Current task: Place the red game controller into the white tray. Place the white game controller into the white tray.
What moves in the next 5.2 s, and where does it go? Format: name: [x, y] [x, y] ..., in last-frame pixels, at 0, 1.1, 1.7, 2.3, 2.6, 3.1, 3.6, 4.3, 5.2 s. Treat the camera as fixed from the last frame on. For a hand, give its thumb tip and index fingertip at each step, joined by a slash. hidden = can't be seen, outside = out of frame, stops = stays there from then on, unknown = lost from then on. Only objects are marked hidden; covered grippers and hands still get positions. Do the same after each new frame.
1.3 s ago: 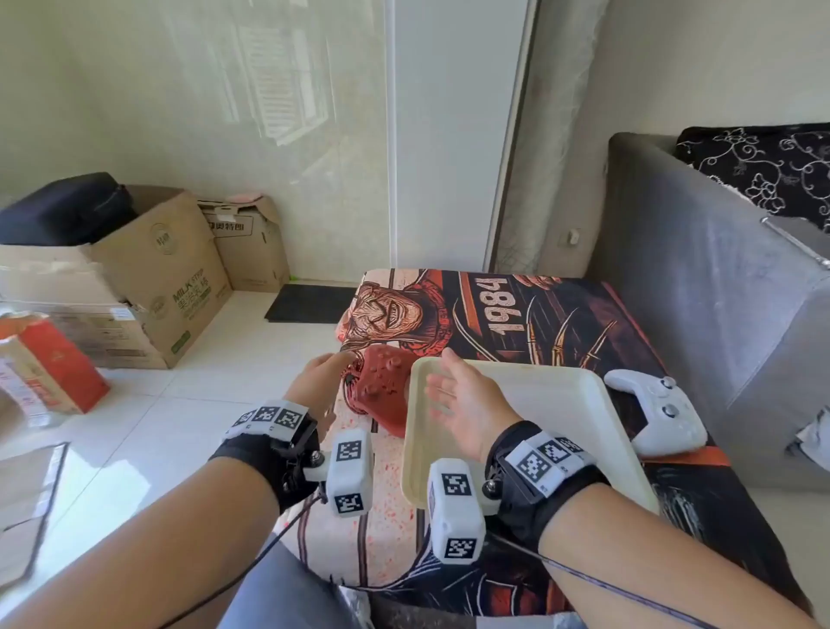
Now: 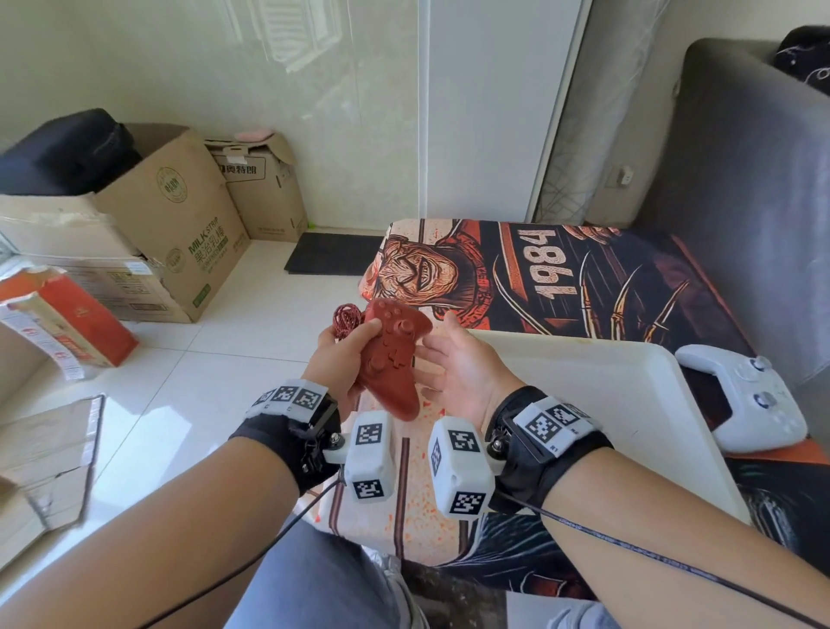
red game controller with bundled cable: [390, 353] [524, 398] [527, 397] [531, 388] stops
white game controller: [752, 396] [752, 396] [752, 396] [752, 396] [752, 396] [772, 404] [763, 404] [718, 384] [630, 426]
left hand: [379, 322]/[358, 325] [527, 365]/[479, 362] [504, 372]/[477, 386] [609, 336]/[589, 330] [698, 336]/[676, 343] [779, 350]/[725, 385] [789, 362]/[732, 390] [730, 422]/[690, 366] [639, 463]/[613, 419]
right hand: [445, 312]/[406, 338] [572, 359]/[523, 380] [573, 356]/[529, 382] [699, 328]/[651, 342] [819, 323]/[759, 329] outside/[798, 377] outside/[780, 372] [770, 381]/[761, 359] [684, 436]/[654, 399]

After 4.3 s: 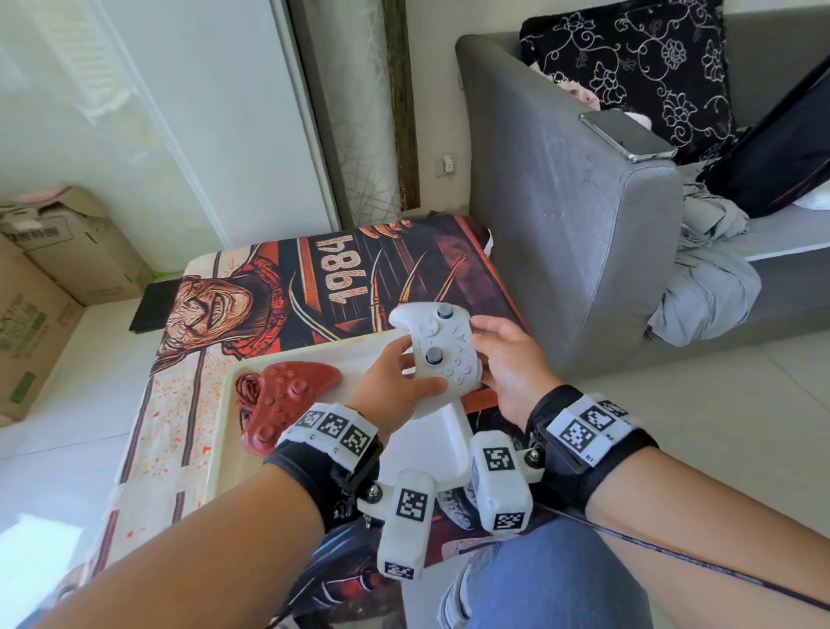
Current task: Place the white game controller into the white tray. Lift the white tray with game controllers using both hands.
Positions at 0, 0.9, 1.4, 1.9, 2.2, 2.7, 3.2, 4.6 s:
red game controller with bundled cable: [285, 398] [285, 398] [285, 398] [285, 398] [285, 398] [285, 398] [235, 354] [210, 292]
white game controller: [440, 351] [393, 409] [395, 412] [395, 412] [395, 412] [395, 412] [341, 353] [282, 289]
white rectangular tray: [344, 409] [344, 409] [344, 409] [344, 409] [336, 425] [338, 424] [292, 364] [248, 296]
left hand: [445, 384]/[423, 341] [391, 443]/[380, 407] [370, 384]/[349, 360] [256, 366]/[218, 341] [247, 417]/[195, 412] [244, 418]/[218, 419] [194, 353]/[170, 355] [159, 285]/[136, 293]
right hand: [472, 339]/[467, 320] [432, 405]/[412, 378] [417, 366]/[422, 348] [426, 354]/[438, 343] [432, 376]/[458, 365] [442, 396]/[453, 391] [395, 331]/[405, 336] [317, 247]/[334, 246]

